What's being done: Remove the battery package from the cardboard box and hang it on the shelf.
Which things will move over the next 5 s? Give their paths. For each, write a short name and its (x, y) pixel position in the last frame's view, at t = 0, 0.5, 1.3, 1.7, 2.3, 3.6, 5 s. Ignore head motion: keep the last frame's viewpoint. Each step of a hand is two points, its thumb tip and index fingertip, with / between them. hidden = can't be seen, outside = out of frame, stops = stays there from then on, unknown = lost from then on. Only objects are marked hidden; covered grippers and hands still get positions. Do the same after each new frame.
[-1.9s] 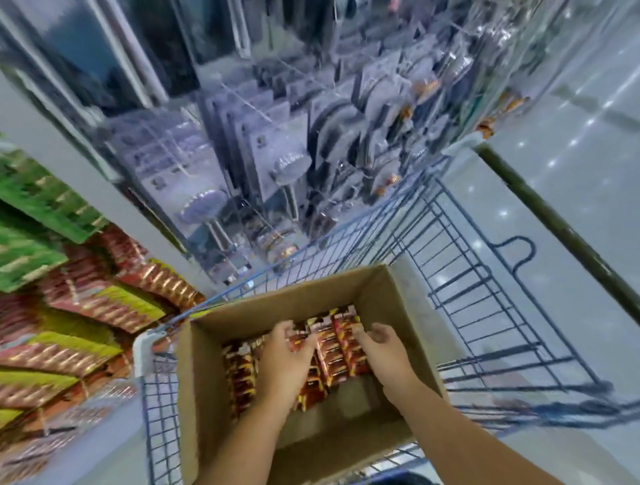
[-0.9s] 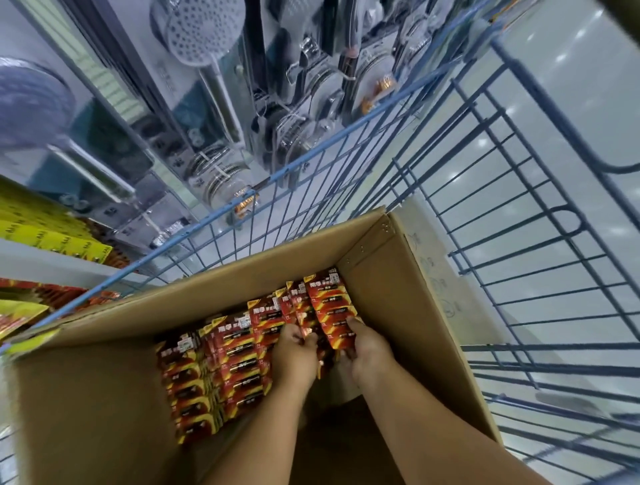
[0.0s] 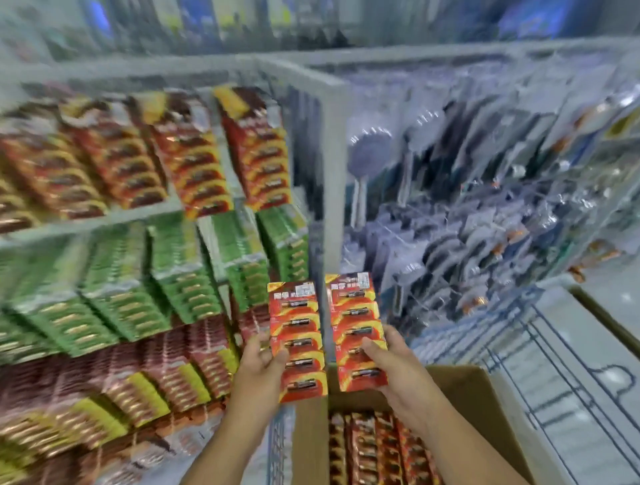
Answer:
red battery package: (297, 341) (22, 272) (21, 216) (44, 189) (57, 165) stops
red battery package: (356, 331) (119, 254) (94, 193) (111, 172) (120, 153) stops
red battery package: hidden hidden hidden hidden hidden (428, 422) (398, 412)
red battery package: hidden hidden hidden hidden hidden (448, 422) (432, 406)
left hand: (288, 344)/(284, 334) outside/(5, 257) outside (13, 192)/(16, 189) (49, 220)/(41, 219) (417, 392)/(397, 384) (384, 409)/(384, 406)
right hand: (361, 340)/(360, 329) (112, 249)/(127, 242) (83, 177)/(103, 185) (119, 174)/(116, 178) (119, 193)/(148, 200) (458, 420)/(466, 435) (442, 415)/(437, 420)

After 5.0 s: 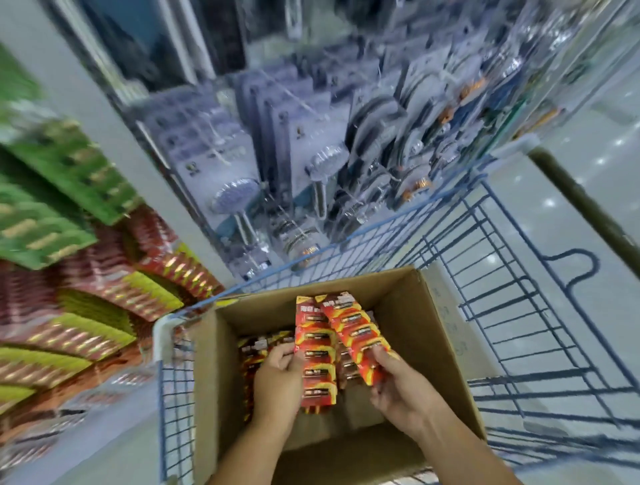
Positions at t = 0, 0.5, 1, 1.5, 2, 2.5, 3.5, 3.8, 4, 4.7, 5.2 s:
red battery package: (316, 352) outside hidden hidden hidden hidden hidden hidden hidden hidden hidden
red battery package: (357, 337) (66, 311) hidden hidden hidden outside outside stops
red battery package: hidden hidden hidden hidden hidden hidden hidden hidden (368, 384) (370, 343) (367, 342)
left hand: (299, 350)/(300, 346) outside unknown
right hand: (369, 349)/(365, 349) (46, 385)/(69, 338) unknown

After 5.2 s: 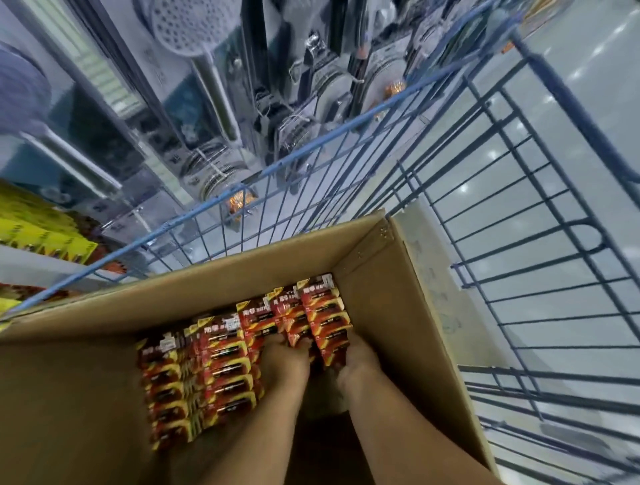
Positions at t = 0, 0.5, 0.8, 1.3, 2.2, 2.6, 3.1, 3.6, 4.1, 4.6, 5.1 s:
red battery package: (294, 325) (266, 359) (143, 416) hidden hidden hidden hidden hidden hidden hidden hidden
red battery package: (326, 318) (318, 335) (258, 381) hidden hidden hidden hidden hidden hidden hidden hidden
left hand: (303, 341)/(292, 337) (247, 365)/(244, 350) (111, 428)/(114, 407) unknown
right hand: (338, 324)/(329, 335) (311, 365)/(323, 346) (247, 457)/(270, 381) unknown

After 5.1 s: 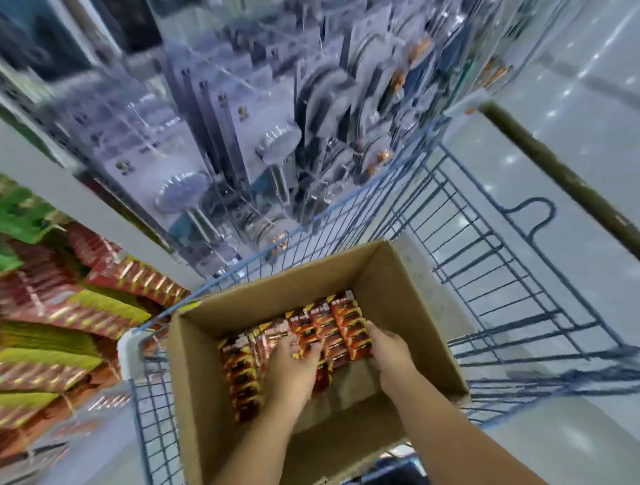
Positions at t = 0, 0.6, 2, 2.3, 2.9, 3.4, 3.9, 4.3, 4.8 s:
red battery package: (329, 336) (327, 329) (245, 364) outside hidden hidden hidden hidden hidden
red battery package: (351, 325) (350, 320) (322, 334) (55, 380) hidden hidden hidden hidden hidden
left hand: (320, 340)/(301, 337) (339, 348)/(332, 348) (242, 366)/(236, 356) outside unknown
right hand: (362, 319)/(363, 339) (357, 327)/(351, 335) (316, 366)/(322, 348) outside/(86, 376) unknown

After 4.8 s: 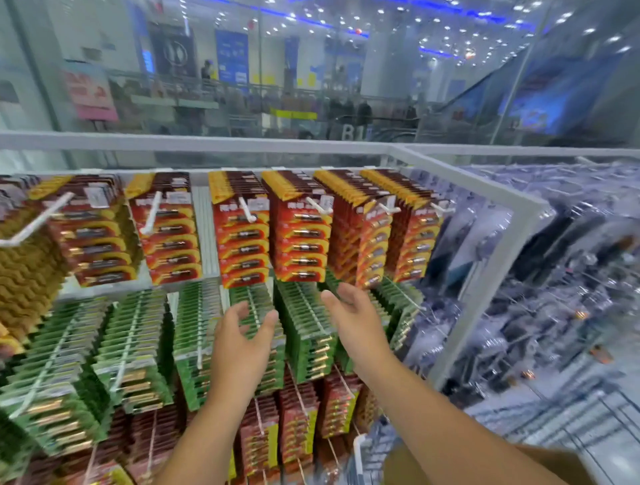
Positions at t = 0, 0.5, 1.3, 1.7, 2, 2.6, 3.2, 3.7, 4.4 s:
red battery package: hidden hidden outside outside outside outside outside (490, 467) (392, 343)
red battery package: hidden hidden outside outside outside outside outside (556, 472) (461, 328)
left hand: (278, 306)/(251, 296) (424, 343)/(402, 329) outside outside outside outside outside outside/(480, 479) (397, 370)/(372, 353)
right hand: (330, 290)/(343, 282) (486, 368)/(487, 361) outside outside outside outside outside outside/(556, 480) (473, 359)/(453, 334)

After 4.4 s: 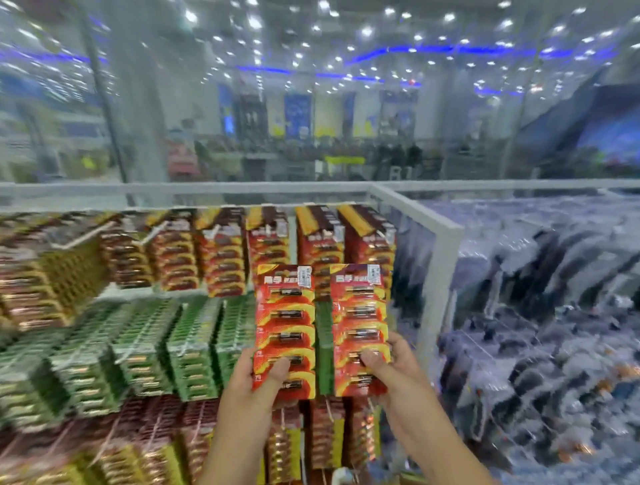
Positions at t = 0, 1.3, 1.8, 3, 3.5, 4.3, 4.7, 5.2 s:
red battery package: (285, 332) (199, 268) (210, 257) hidden hidden hidden hidden hidden
red battery package: (360, 330) (257, 265) (258, 257) hidden hidden hidden hidden hidden
left hand: (281, 352)/(273, 340) (208, 283)/(204, 278) (219, 283)/(212, 286) outside/(435, 476) outside outside outside outside
right hand: (356, 354)/(358, 336) (271, 267)/(270, 274) (272, 267)/(276, 276) outside outside outside outside outside

